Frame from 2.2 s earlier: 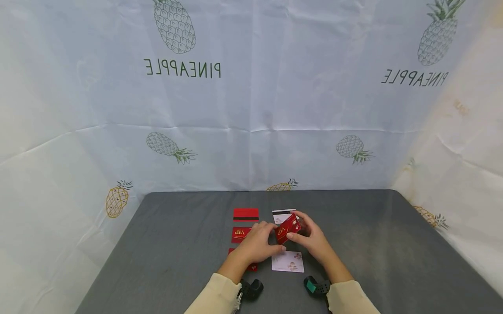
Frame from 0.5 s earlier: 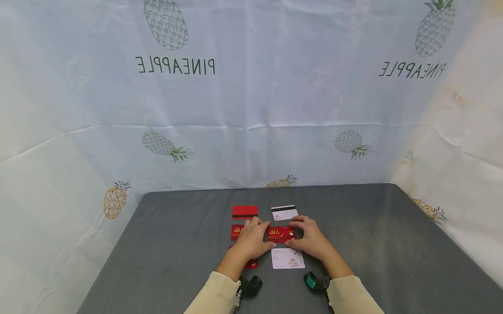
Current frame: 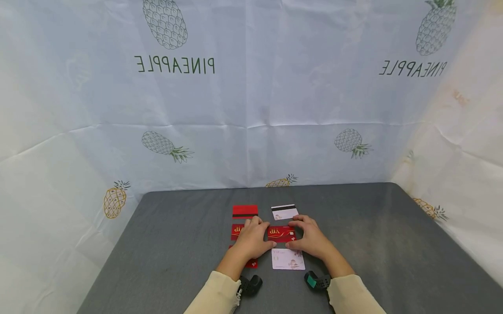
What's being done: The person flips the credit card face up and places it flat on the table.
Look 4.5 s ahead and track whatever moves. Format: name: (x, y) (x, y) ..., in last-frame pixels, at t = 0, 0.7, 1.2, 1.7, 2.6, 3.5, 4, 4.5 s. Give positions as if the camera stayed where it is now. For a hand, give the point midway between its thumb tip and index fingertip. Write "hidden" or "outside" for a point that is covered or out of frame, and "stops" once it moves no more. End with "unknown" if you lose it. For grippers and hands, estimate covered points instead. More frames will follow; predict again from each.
red and white card: (245, 212) (245, 212) (245, 212) (245, 212) (243, 209) (255, 206) stops
left hand: (273, 237) (273, 238) (248, 215) (236, 213) (235, 211) (249, 207) stops
right hand: (287, 236) (287, 237) (288, 236) (287, 235) (253, 209) stops

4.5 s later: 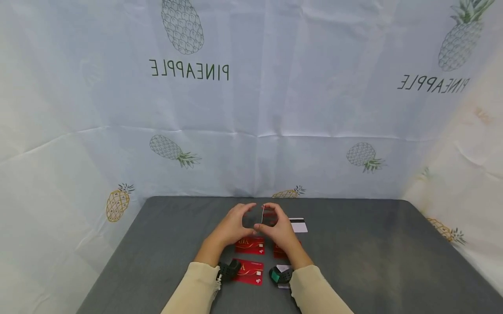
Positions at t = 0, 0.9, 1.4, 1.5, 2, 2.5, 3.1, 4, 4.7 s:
red and white card: (263, 215) (255, 216) (252, 219) (251, 220) (250, 222) (248, 224) (243, 225) stops
left hand: (256, 220) (248, 221) (245, 222) (245, 223) (244, 224) (242, 225) (242, 224) (246, 221) (278, 235)
right hand: (259, 217) (260, 217) (260, 220) (260, 220) (260, 221) (262, 218) (301, 225) (295, 228) (293, 227)

